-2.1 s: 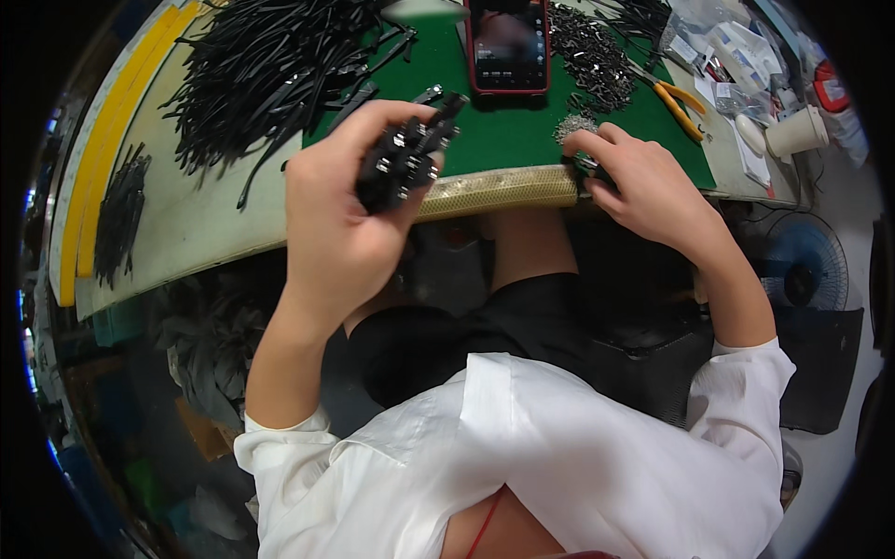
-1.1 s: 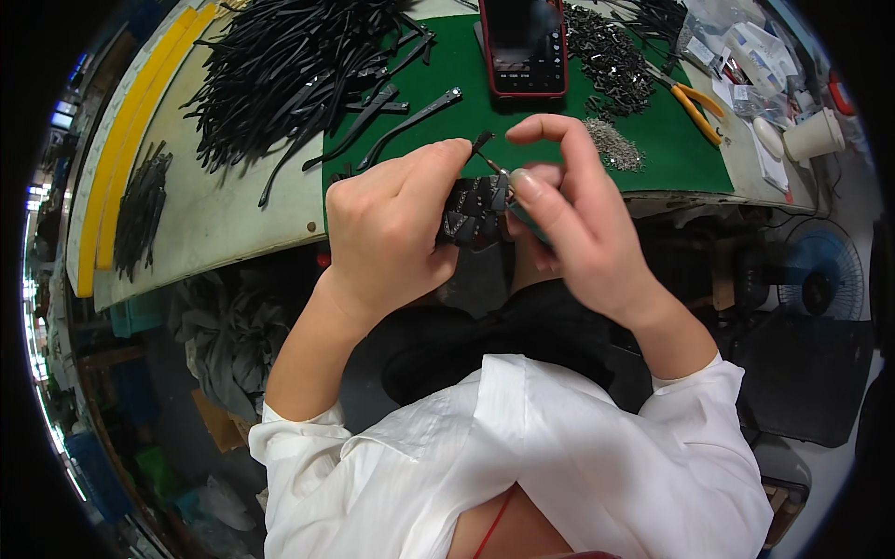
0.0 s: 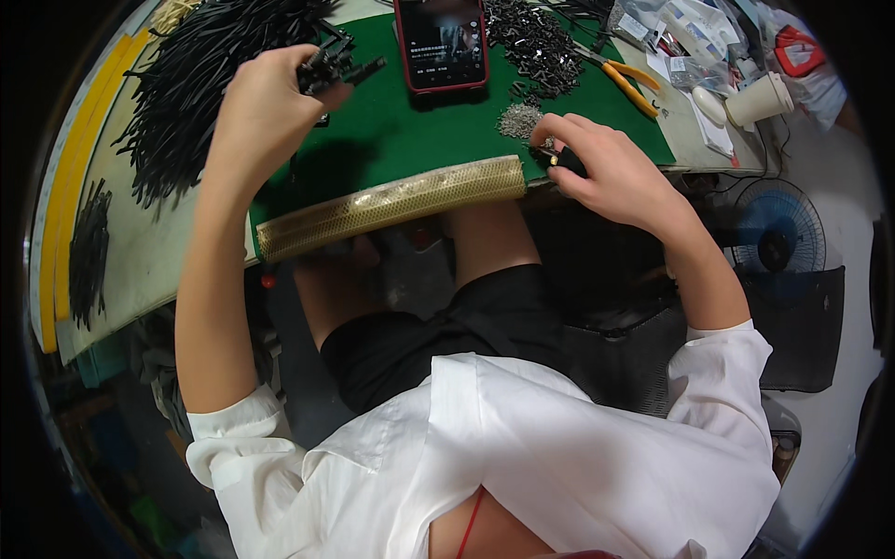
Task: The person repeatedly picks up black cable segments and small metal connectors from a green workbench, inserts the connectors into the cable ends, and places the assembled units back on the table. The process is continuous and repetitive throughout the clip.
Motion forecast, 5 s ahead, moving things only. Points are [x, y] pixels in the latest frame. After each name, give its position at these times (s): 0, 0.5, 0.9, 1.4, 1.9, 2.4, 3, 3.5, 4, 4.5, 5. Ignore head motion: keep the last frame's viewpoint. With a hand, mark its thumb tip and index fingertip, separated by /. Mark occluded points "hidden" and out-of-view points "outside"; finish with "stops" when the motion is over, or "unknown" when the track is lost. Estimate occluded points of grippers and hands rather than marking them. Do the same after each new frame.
small teal-handled screwdriver: [562, 158] [555, 153] [557, 149] [485, 189] [457, 192] [521, 185] [577, 162] [564, 165] [565, 163] [562, 166] [548, 161]
thick bundle of black eyeglass temples: [322, 70] [284, 114] [343, 155] [400, 201] [402, 212] [261, 120] [286, 109] [303, 125] [318, 130] [319, 133] [309, 135]
black eyeglass temple: [358, 73] [330, 63] [372, 104] [412, 129] [402, 137] hidden hidden hidden hidden hidden hidden
black eyeglass temple: [269, 147] [269, 147] [269, 147] [269, 147] [269, 147] [290, 124] [318, 102] [362, 73] [369, 84] [368, 85] [361, 89]
left hand: [337, 95]/[322, 83] [329, 119]/[314, 105] [368, 156]/[358, 115] [379, 196]/[394, 131] [377, 204]/[388, 144] [272, 135]/[255, 122] [274, 126]/[271, 104] [343, 132]/[347, 103] [352, 145]/[349, 108] [365, 138]/[351, 108] [353, 143]/[346, 102]
right hand: [558, 167]/[544, 142] [552, 164]/[534, 137] [547, 154]/[520, 125] [469, 195]/[432, 138] [447, 170]/[440, 143] [492, 194]/[494, 150] [568, 173]/[555, 144] [556, 177]/[547, 151] [558, 174]/[548, 149] [554, 175]/[540, 149] [548, 171]/[528, 143]

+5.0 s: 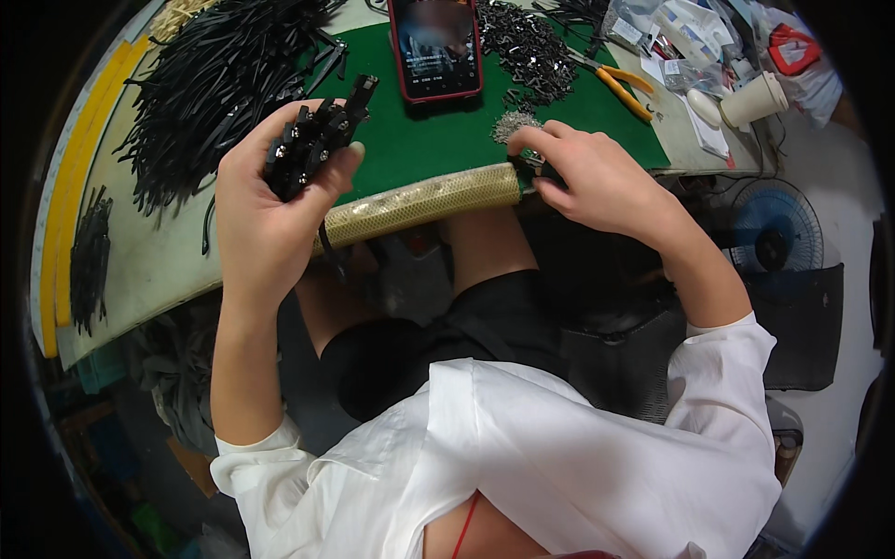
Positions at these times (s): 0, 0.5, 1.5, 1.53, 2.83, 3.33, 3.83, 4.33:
small teal-handled screwdriver: [544, 168] [502, 183] [437, 187] [440, 183] [564, 158] [571, 167] [567, 166] [554, 157]
thick bundle of black eyeglass temples: [308, 145] [361, 186] [360, 192] [361, 186] [214, 168] [213, 227] [281, 189] [279, 174]
black eyeglass temple: [358, 101] [389, 129] [376, 143] [381, 140] hidden hidden hidden hidden
left hand: [351, 152]/[343, 112] [369, 187]/[380, 127] [348, 202]/[362, 147] [348, 201]/[358, 148] [219, 186]/[203, 164] [238, 244]/[228, 224] [315, 214]/[312, 165] [328, 181]/[323, 156]
right hand: [544, 178]/[523, 150] [482, 194]/[445, 141] [413, 191]/[418, 143] [413, 193]/[417, 145] [555, 168]/[546, 137] [564, 180]/[550, 150] [559, 174]/[543, 149] [558, 169]/[536, 141]

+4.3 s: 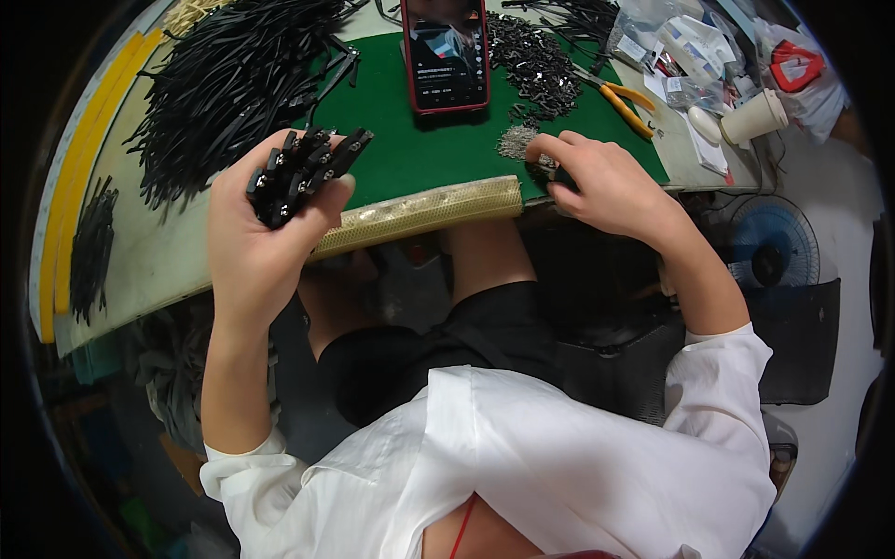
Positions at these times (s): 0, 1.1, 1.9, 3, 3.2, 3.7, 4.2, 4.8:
small teal-handled screwdriver: [557, 172] [496, 218] [467, 220] [454, 228] [464, 232] [487, 240] [523, 247] [525, 244]
thick bundle of black eyeglass temples: [296, 176] [395, 236] [396, 236] [99, 223] [97, 218] [97, 242] stops
left hand: [339, 186]/[336, 161] [386, 205]/[398, 157] [363, 217]/[383, 171] [120, 197]/[92, 202] [113, 196]/[85, 205] [326, 122]/[326, 99] [363, 74]/[343, 65] [378, 61]/[344, 44]
right hand: [560, 184]/[539, 155] [480, 233]/[441, 173] [440, 224]/[439, 161] [425, 248]/[420, 198] [434, 254]/[429, 203] [460, 256]/[447, 214] [494, 260]/[482, 227] unknown

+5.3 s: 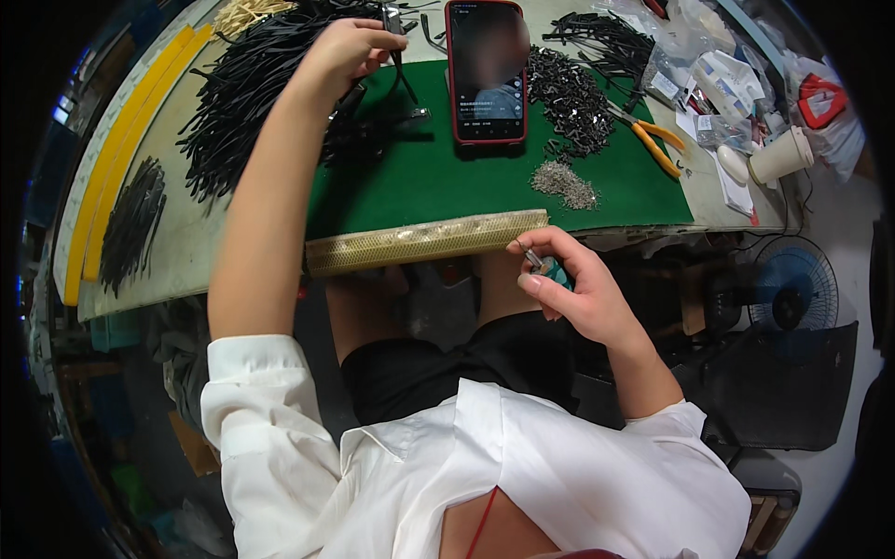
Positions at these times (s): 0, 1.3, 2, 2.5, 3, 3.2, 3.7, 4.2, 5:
small teal-handled screwdriver: [551, 271] [592, 240] [586, 218] [583, 213] [565, 207] [556, 211] [512, 225] [492, 221] [590, 220]
small bunch of black eyeglass temples: hidden [344, 118] [426, 196] [427, 196] [439, 189] [450, 186] [452, 191] [451, 182] [375, 179]
black eyeglass temple: hidden [364, 184] [364, 184] [364, 184] [364, 184] [364, 184] [364, 184] [364, 184] [401, 161]
left hand: [402, 41]/[401, 33] [334, 135]/[350, 103] [432, 207]/[437, 178] [434, 207]/[436, 186] [446, 209]/[450, 184] [453, 204]/[453, 182] [449, 205]/[453, 183] [434, 207]/[446, 183] [368, 188]/[373, 166]
right hand: [525, 281]/[516, 249] [587, 246]/[581, 204] [577, 224]/[569, 198] [572, 219]/[561, 192] [561, 216]/[546, 191] [532, 229]/[513, 191] [489, 228]/[474, 189] [469, 225]/[488, 178] [577, 229]/[569, 202]

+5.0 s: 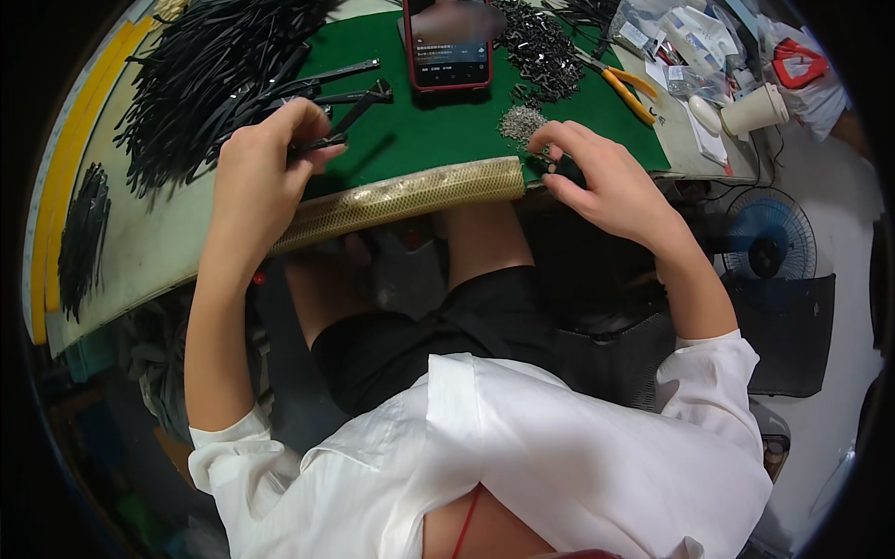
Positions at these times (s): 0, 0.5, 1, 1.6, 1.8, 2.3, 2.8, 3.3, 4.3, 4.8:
small teal-handled screwdriver: [564, 168] [550, 164] [537, 155] [471, 163] [466, 163] [448, 161] [566, 162] [560, 162] [560, 164] [538, 159]
small bunch of black eyeglass temples: [322, 143] [337, 146] [349, 138] [396, 186] [400, 191] [409, 181] [341, 65] [299, 43] [331, 182] [332, 187]
black eyeglass temple: [350, 117] [352, 106] [360, 112] [391, 129] [392, 129] [400, 117] hidden hidden hidden hidden
left hand: [315, 153]/[318, 128] [345, 145]/[360, 124] [360, 150]/[368, 116] [374, 179]/[391, 125] [376, 179]/[391, 126] [379, 165]/[379, 135] [340, 77]/[327, 62] [320, 55]/[330, 33] [352, 186]/[361, 150] [346, 187]/[358, 141]
right hand: [551, 177]/[540, 149] [539, 171]/[528, 144] [536, 165]/[518, 136] [449, 171]/[423, 127] [440, 163]/[421, 128] [423, 171]/[445, 114] [544, 167]/[548, 124] [547, 172]/[540, 145] [548, 175]/[535, 148] [537, 165]/[517, 140]

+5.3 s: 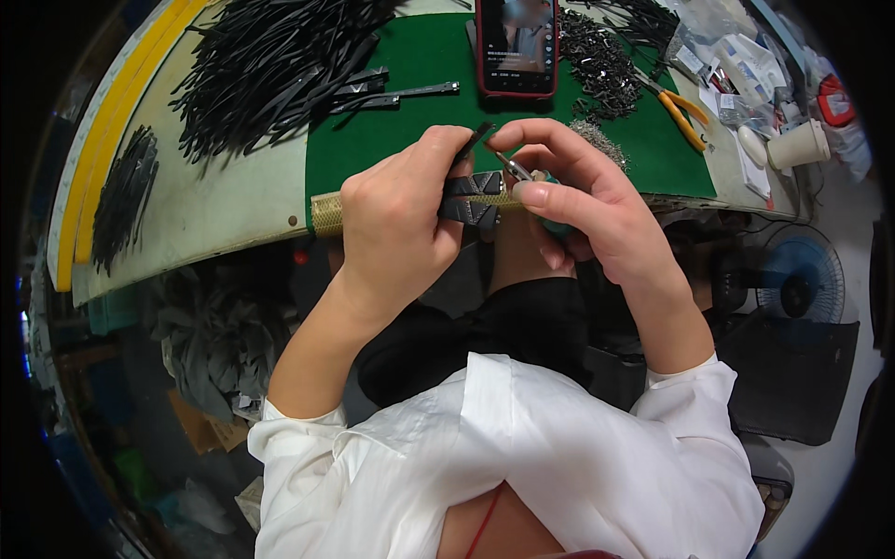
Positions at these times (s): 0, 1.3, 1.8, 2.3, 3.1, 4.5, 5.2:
small teal-handled screwdriver: [543, 191] [634, 178] [606, 181] [603, 179] [600, 169] [600, 195] [627, 183]
small bunch of black eyeglass temples: [468, 196] [414, 68] [411, 28] [407, 145] [442, 167] [367, 41] [384, 117]
left hand: [448, 179]/[466, 138] [424, 93]/[404, 80] [441, 46]/[429, 38] [426, 146]/[448, 118] [440, 178]/[452, 139] [374, 55]/[335, 52] [367, 132]/[369, 108]
right hand: [522, 189]/[498, 148] [613, 180]/[617, 144] [595, 190]/[591, 162] [593, 182]/[584, 156] [582, 178]/[566, 146] [569, 194]/[585, 149] [614, 192]/[610, 158]

